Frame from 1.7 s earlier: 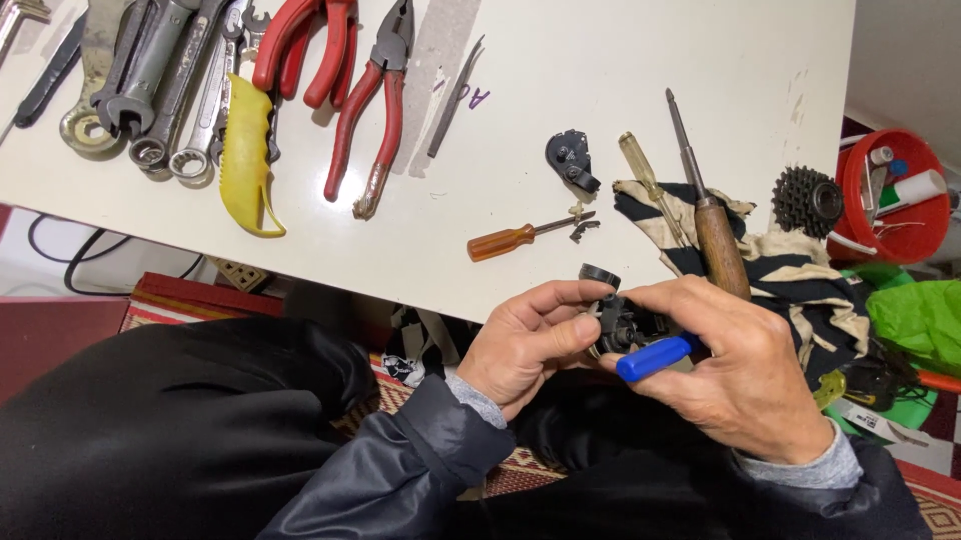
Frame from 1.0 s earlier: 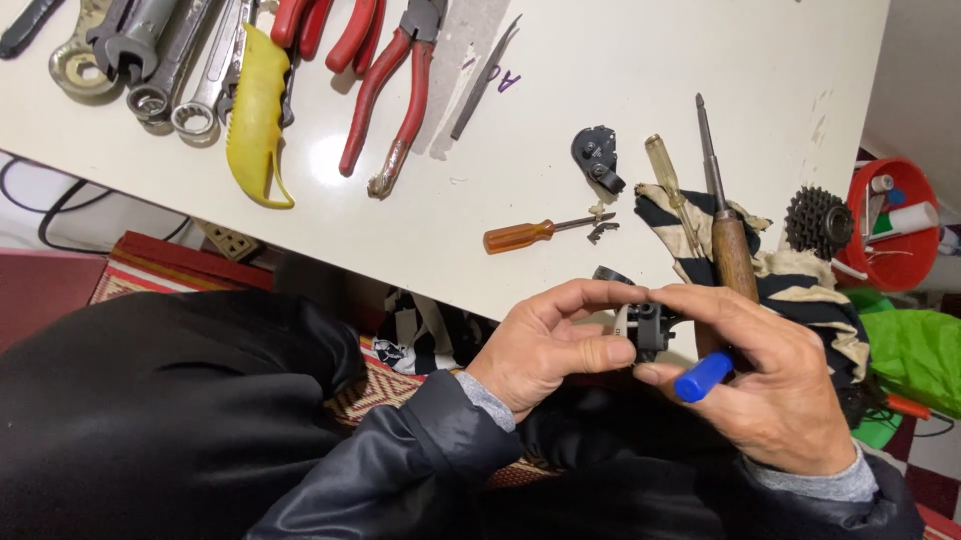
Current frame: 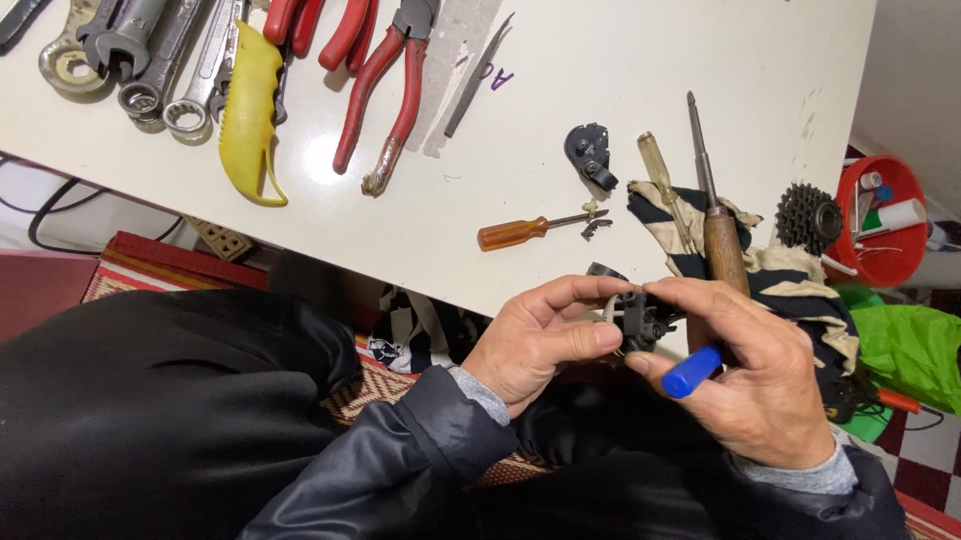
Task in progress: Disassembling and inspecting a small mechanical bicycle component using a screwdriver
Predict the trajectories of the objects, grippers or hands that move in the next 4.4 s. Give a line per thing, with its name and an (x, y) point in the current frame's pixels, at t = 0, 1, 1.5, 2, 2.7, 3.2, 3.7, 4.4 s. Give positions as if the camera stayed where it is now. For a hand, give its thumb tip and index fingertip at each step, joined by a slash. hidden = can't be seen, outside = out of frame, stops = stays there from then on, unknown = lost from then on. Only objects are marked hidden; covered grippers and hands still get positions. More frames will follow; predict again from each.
blue-handled screwdriver: (698, 368) (748, 352) (770, 294) (685, 283) (729, 270) (650, 331) (634, 328) (787, 283)
silver metal bicycle part housing: (614, 321) (623, 308) (627, 296) (595, 277) (602, 280) (600, 288) (598, 290) (612, 285)
black plastic mechanism piece: (641, 321) (690, 292) (741, 254) (665, 258) (655, 277) hidden hidden hidden
left hand: (617, 336)/(627, 294) (595, 315)/(619, 275) (581, 307)/(604, 264) (552, 287)/(569, 242) (559, 292)/(577, 249) (576, 303)/(591, 257) (586, 313)/(603, 268) (571, 299)/(589, 257)
right hand: (631, 358)/(652, 287) (673, 334)/(705, 264) (719, 286)/(761, 242) (654, 293)/(675, 239) (693, 269)/(708, 237) (613, 302)/(617, 277) (603, 302)/(604, 286) (719, 258)/(717, 262)

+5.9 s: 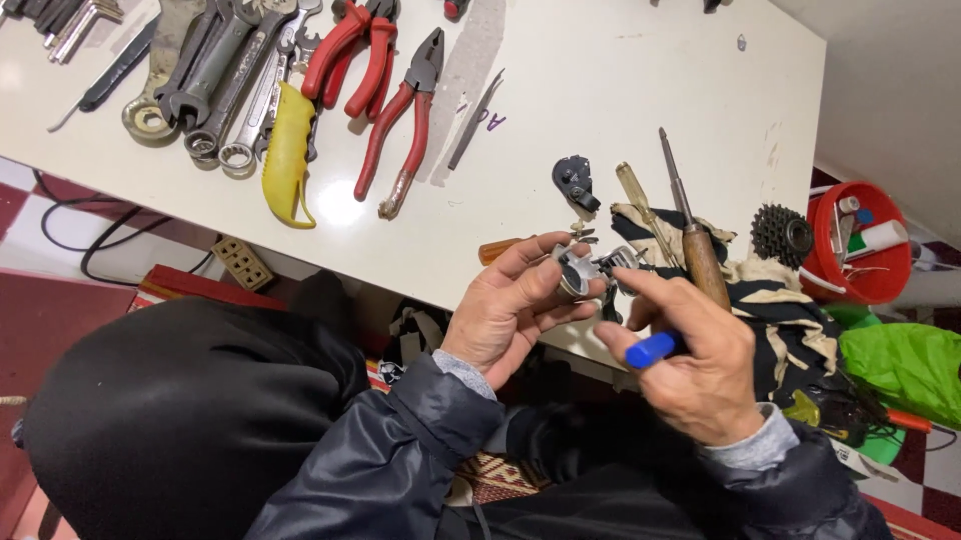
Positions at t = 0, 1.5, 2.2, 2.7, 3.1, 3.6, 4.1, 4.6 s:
blue-handled screwdriver: (658, 348) (733, 274) (695, 308) (716, 323) (831, 287) (752, 312) (737, 313) (729, 314)
silver metal bicycle part housing: (592, 270) (641, 249) (619, 258) (620, 264) (630, 272) stops
left hand: (558, 265)/(568, 239) (601, 227)/(601, 246) (588, 234)/(614, 226) (582, 244)/(611, 231) (582, 244)/(617, 244) (587, 256)/(628, 235) (591, 259)/(629, 236) (595, 261)/(633, 238)
right hand: (600, 324)/(614, 277) (672, 271)/(655, 247) (634, 288)/(631, 263) (649, 307)/(648, 269) (883, 281)/(790, 237) (675, 295)/(713, 274) (663, 296)/(697, 276) (658, 298)/(688, 280)

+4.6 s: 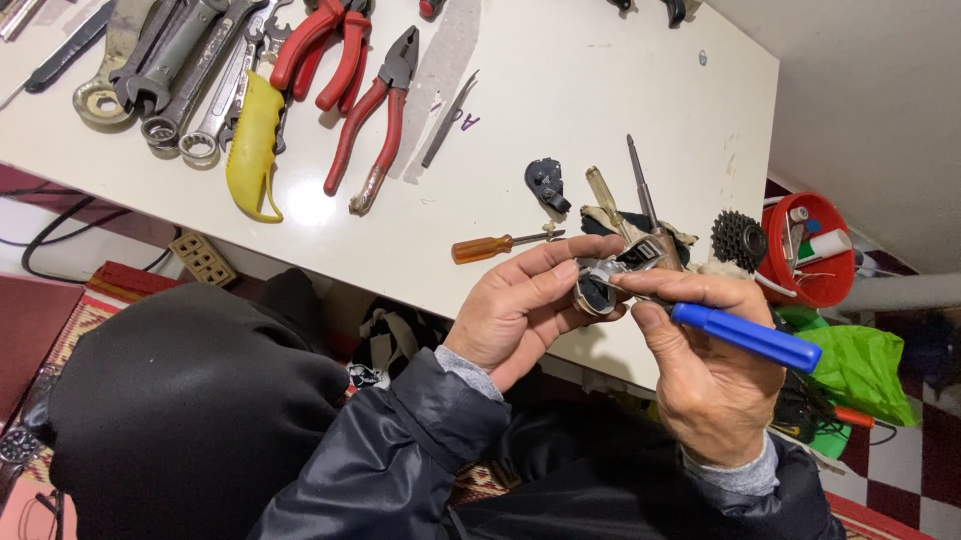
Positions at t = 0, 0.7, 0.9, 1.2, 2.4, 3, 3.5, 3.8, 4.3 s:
blue-handled screwdriver: (706, 320) (731, 289) (716, 288) (701, 285) (699, 303) (694, 304) (697, 309) (706, 311) (704, 314)
silver metal bicycle part housing: (611, 278) (605, 284) (599, 285) (590, 284) (601, 268) (611, 266) stops
left hand: (577, 267)/(612, 245) (586, 257)/(602, 255) (583, 256)/(600, 261) (573, 257)/(581, 271) (564, 259)/(592, 243) (569, 262)/(590, 248) (574, 266)/(601, 246) (567, 262)/(594, 239) (572, 265)/(595, 239)
right hand: (637, 304)/(667, 287) (680, 281)/(701, 268) (665, 280)/(687, 263) (655, 277)/(672, 266) (636, 293)/(662, 271) (632, 292)/(655, 270) (635, 295)/(660, 278) (641, 290)/(672, 274) (639, 291)/(673, 276)

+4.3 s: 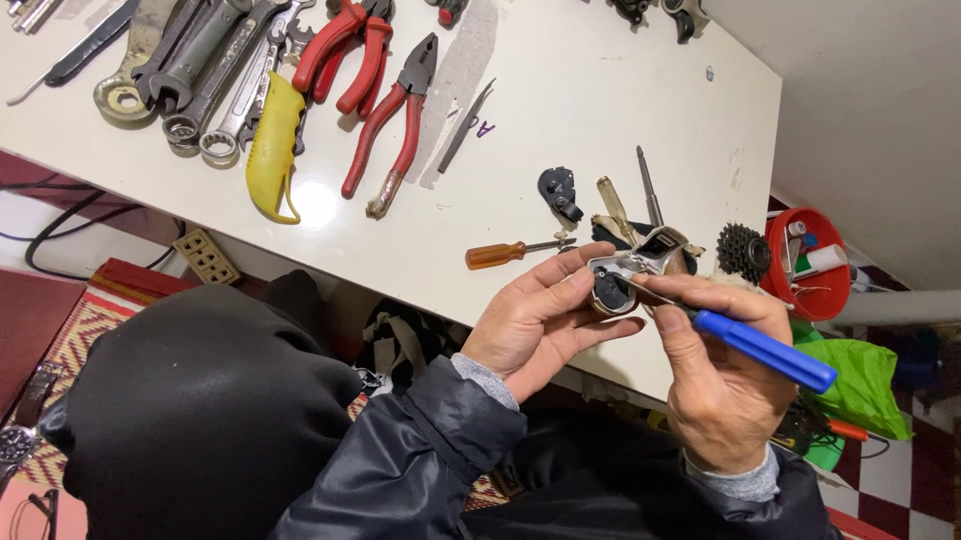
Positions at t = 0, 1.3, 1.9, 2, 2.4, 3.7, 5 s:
blue-handled screwdriver: (727, 328) (737, 328) (698, 297) (691, 295) (675, 288) (724, 306) (727, 322)
silver metal bicycle part housing: (632, 273) (619, 269) (619, 293) (616, 294) (608, 298) (610, 287) (617, 289)
left hand: (590, 276)/(612, 251) (590, 271)/(605, 251) (601, 272)/(603, 281) (600, 265)/(601, 282) (591, 263)/(597, 289) (575, 273)/(604, 250) (588, 280)/(615, 256)
right hand: (660, 304)/(695, 290) (670, 327)/(670, 312) (651, 305)/(645, 294) (647, 298)/(632, 287) (639, 292)/(621, 298) (671, 310)/(655, 305) (648, 302)/(660, 294)

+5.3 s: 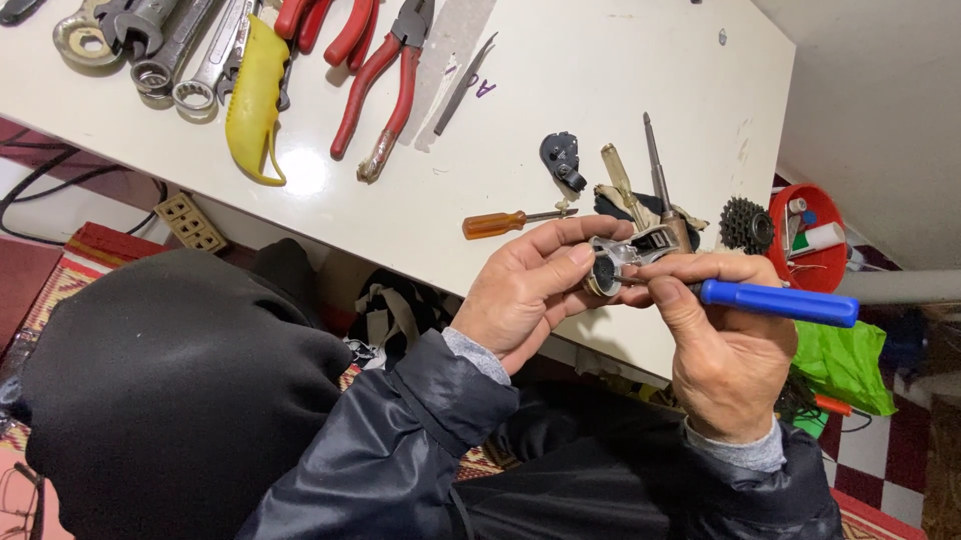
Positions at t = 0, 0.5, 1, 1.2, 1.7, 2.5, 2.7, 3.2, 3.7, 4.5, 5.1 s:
blue-handled screwdriver: (736, 294) (737, 294) (779, 294) (779, 289) (691, 275) (663, 267) (674, 269) (763, 285) (762, 302) (756, 297) (745, 277)
silver metal bicycle part housing: (620, 260) (621, 262) (628, 258) (622, 260) (620, 264) (601, 270) (607, 259) (611, 250) (627, 258) stops
left hand: (593, 251)/(620, 228) (594, 250)/(623, 229) (600, 250)/(623, 228) (602, 242)/(617, 229) (599, 239)/(600, 236) (590, 233)/(576, 244) (588, 232)/(582, 237) (575, 236)/(605, 219) (590, 243)/(619, 220) (596, 247)/(624, 224) (608, 249)/(621, 232)
right hand: (654, 274)/(667, 268) (654, 274)/(671, 270) (703, 271)/(725, 264) (724, 277)/(734, 269) (639, 289)/(641, 264) (631, 279)/(629, 273) (624, 281)/(633, 265) (694, 276)/(699, 261) (688, 285)/(695, 271) (680, 279)/(687, 269) (690, 272)/(686, 267)

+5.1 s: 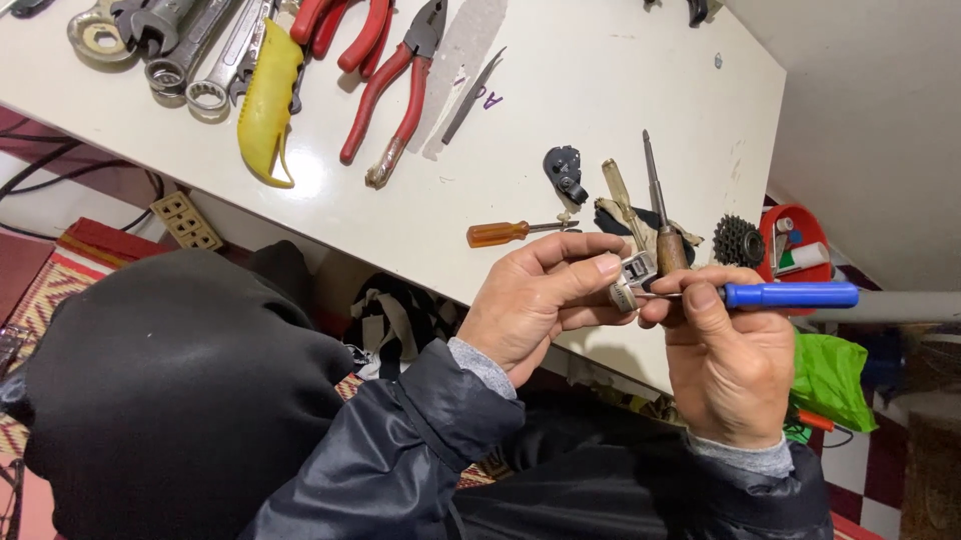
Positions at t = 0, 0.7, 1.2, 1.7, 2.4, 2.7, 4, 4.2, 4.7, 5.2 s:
blue-handled screwdriver: (748, 295) (689, 280) (674, 276) (693, 297) (771, 314) (773, 319) (738, 314) (700, 310) (682, 285) (679, 280)
silver metal bicycle part housing: (631, 279) (618, 284) (617, 285) (623, 269) (649, 275) (652, 275) (637, 269) (630, 282) (619, 289) (615, 290)
left hand: (616, 264)/(627, 248) (605, 259)/(600, 264) (599, 255)/(594, 268) (594, 261)/(609, 240) (613, 275)/(641, 241) (614, 274)/(644, 242) (618, 274)/(633, 243) (618, 271)/(621, 248) (615, 257)/(604, 263) (611, 255)/(596, 266)
right hand: (694, 289)/(690, 284) (645, 298)/(638, 283) (644, 286)/(628, 284) (635, 305)/(634, 286) (700, 297)/(701, 284) (702, 298)/(705, 284) (664, 318)/(664, 290) (637, 318)/(637, 293) (646, 293)/(626, 291) (643, 290)/(622, 293)

